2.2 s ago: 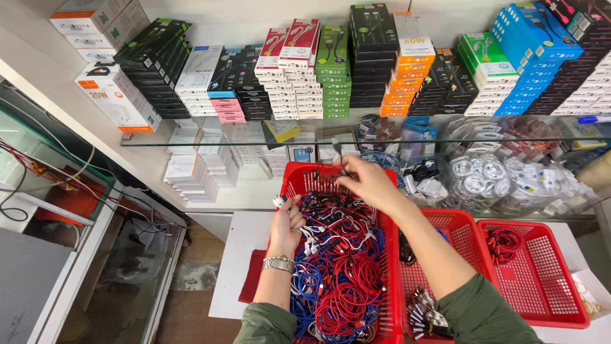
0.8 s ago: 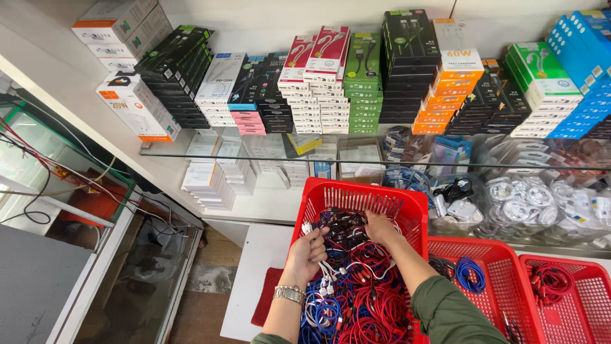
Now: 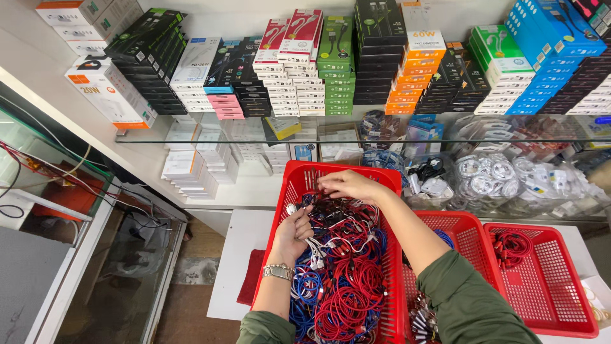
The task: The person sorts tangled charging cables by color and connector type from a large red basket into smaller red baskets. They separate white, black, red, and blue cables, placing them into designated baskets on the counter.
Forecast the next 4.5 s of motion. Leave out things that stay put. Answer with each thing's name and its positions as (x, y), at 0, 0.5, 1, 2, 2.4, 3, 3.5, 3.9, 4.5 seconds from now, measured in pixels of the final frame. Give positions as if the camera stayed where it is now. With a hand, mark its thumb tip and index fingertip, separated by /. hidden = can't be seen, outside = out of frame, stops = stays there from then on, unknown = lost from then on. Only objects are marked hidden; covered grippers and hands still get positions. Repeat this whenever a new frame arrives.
bundle of short white and black cables: (305, 232) (298, 237) (308, 226) (327, 223) (313, 220) (301, 228) (300, 230) (312, 228) (289, 224)
left hand: (301, 208)/(310, 209) (292, 213)/(302, 213) (302, 203)/(315, 202) (324, 201)/(341, 204) (302, 192)/(312, 201) (298, 207)/(300, 210) (296, 210)/(306, 207) (313, 205)/(323, 206) (288, 201)/(295, 202)
right hand: (329, 183)/(321, 183) (344, 209)/(349, 211) (326, 203)/(318, 198) (333, 201)/(332, 196) (318, 221)/(318, 208) (369, 226)/(363, 224) (356, 217)/(361, 219) (341, 195)/(341, 201) (360, 188)/(353, 185)

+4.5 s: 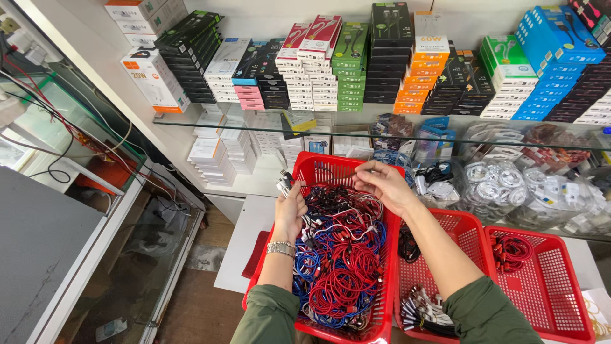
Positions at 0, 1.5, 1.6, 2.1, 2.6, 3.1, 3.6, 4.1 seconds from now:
bundle of short white and black cables: (296, 204) (302, 206) (300, 206) (296, 209) (300, 205) (318, 209) (318, 205) (319, 198)
left hand: (296, 183)/(303, 186) (303, 188)/(308, 196) (302, 188)/(307, 197) (297, 190)/(303, 197) (301, 184)/(310, 187) (319, 187)/(332, 195) (322, 190)/(334, 194) (329, 193)/(339, 198)
right hand: (361, 173)/(355, 170) (354, 211)/(354, 210) (350, 221)/(349, 214) (350, 184)/(350, 183) (354, 164)/(353, 168) (322, 184)/(319, 175) (329, 183)/(329, 178) (328, 184)/(322, 174)

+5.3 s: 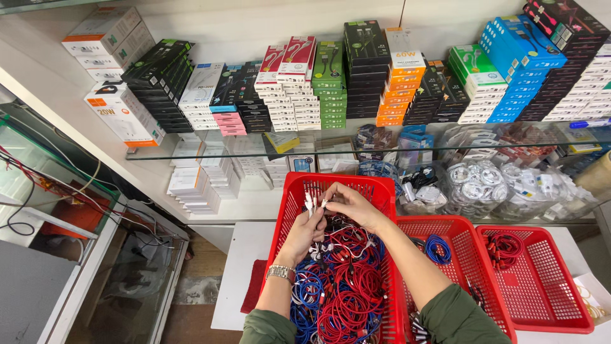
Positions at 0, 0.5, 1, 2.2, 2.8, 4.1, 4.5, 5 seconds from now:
bundle of short white and black cables: (313, 220) (325, 215) (297, 226) (268, 216) (267, 218) (294, 216) stops
left hand: (321, 209)/(323, 220) (335, 214)/(334, 223) (299, 203)/(304, 212) (258, 195)/(267, 200) (264, 200)/(272, 206) (292, 197)/(298, 203) (292, 198)/(298, 205) (295, 198)/(305, 202)
right hand: (326, 204)/(327, 200) (326, 206)/(322, 192) (333, 214)/(332, 208) (329, 241)/(328, 247) (324, 192)/(327, 195) (352, 208)/(351, 202) (365, 219)/(369, 215) (359, 170)/(361, 173)

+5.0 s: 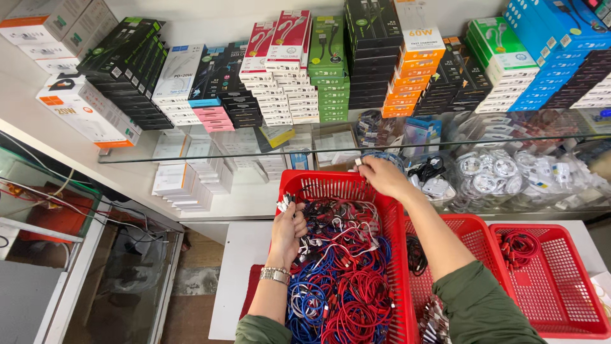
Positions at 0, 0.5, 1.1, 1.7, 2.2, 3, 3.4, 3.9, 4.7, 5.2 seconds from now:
bundle of short white and black cables: (295, 224) (296, 230) (294, 237) (299, 229) (301, 234) (361, 256) (387, 287) (438, 329) (588, 309) (606, 290)
left hand: (291, 203)/(302, 208) (292, 208)/(300, 213) (291, 214)/(298, 220) (295, 209)/(302, 214) (297, 211)/(305, 216) (369, 249)/(377, 255) (387, 263)/(396, 278) (444, 324)/(445, 343) (597, 304)/(591, 323) outside
right hand: (362, 168)/(364, 171) (372, 155)/(361, 154) (359, 210)/(351, 209) (360, 184)/(351, 180) (369, 184)/(356, 175) (353, 237)/(357, 227) (378, 257)/(380, 253) (450, 291)/(450, 284) outside (594, 292)/(590, 287)

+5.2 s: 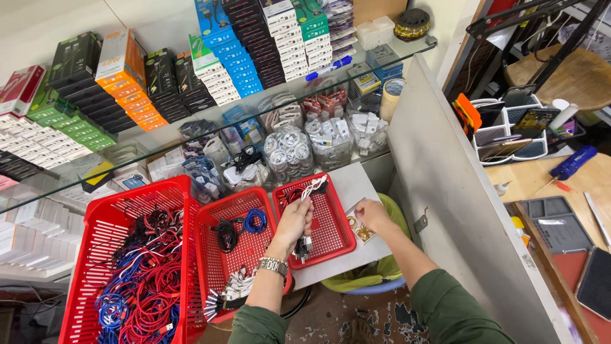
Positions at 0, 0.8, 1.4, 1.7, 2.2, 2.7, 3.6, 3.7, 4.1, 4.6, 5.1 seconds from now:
bundle of short white and black cables: (305, 212) (296, 212) (309, 215) (334, 215) (326, 212) (291, 214) (224, 267) (227, 268) (185, 259) (214, 248) (226, 238)
thin yellow rubber band: hidden (331, 198) (326, 205) (359, 209) (360, 227) (310, 217) (233, 257) (237, 255) (213, 239) (229, 228) (223, 231)
left hand: (307, 198)/(311, 211) (295, 199)/(302, 206) (317, 206)/(317, 213) (344, 206)/(343, 210) (336, 199)/(336, 208) (300, 207)/(301, 213) (232, 253)/(236, 261) (229, 254)/(230, 267) (184, 251)/(198, 253) (211, 254)/(222, 256) (228, 238)/(232, 231)
right hand: (356, 215)/(356, 212) (334, 195)/(332, 192) (332, 203)/(330, 204) (367, 201)/(363, 202) (358, 227)/(358, 226) (319, 209)/(314, 217) (229, 269)/(229, 255) (232, 271)/(238, 259) (234, 234)/(227, 220) (222, 224)/(221, 221) (210, 240)/(215, 231)

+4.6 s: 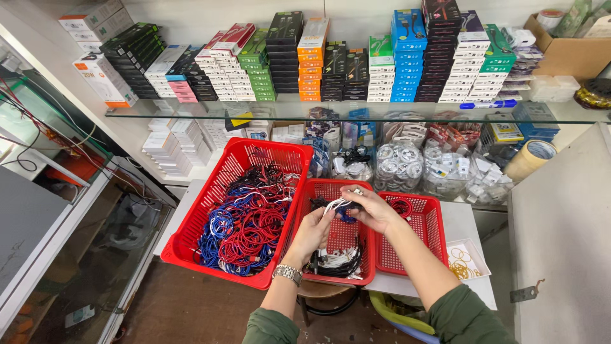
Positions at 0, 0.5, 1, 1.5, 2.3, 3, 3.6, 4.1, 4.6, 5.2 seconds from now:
bundle of short white and black cables: (332, 210) (343, 206) (349, 205) (321, 201) (336, 200) (337, 197) (330, 210) (334, 254) (336, 254) (333, 248)
thin yellow rubber band: (349, 200) (345, 199) (340, 199) (335, 199) (345, 190) hidden hidden hidden hidden hidden
left hand: (331, 213)/(339, 219) (345, 208)/(347, 204) (349, 211)/(343, 206) (322, 195)/(326, 202) (335, 200)/(338, 202) (337, 197)/(342, 195) (320, 196)/(324, 193) (317, 249)/(326, 233) (323, 255)/(333, 242) (329, 249)/(325, 236)
right hand: (347, 193)/(344, 191) (334, 202)/(338, 197) (349, 214)/(340, 196) (355, 198)/(365, 216) (344, 199)/(352, 176) (356, 182)/(346, 168) (335, 232)/(331, 228) (350, 261)/(340, 246) (355, 269)/(344, 247) (355, 248)/(344, 239)

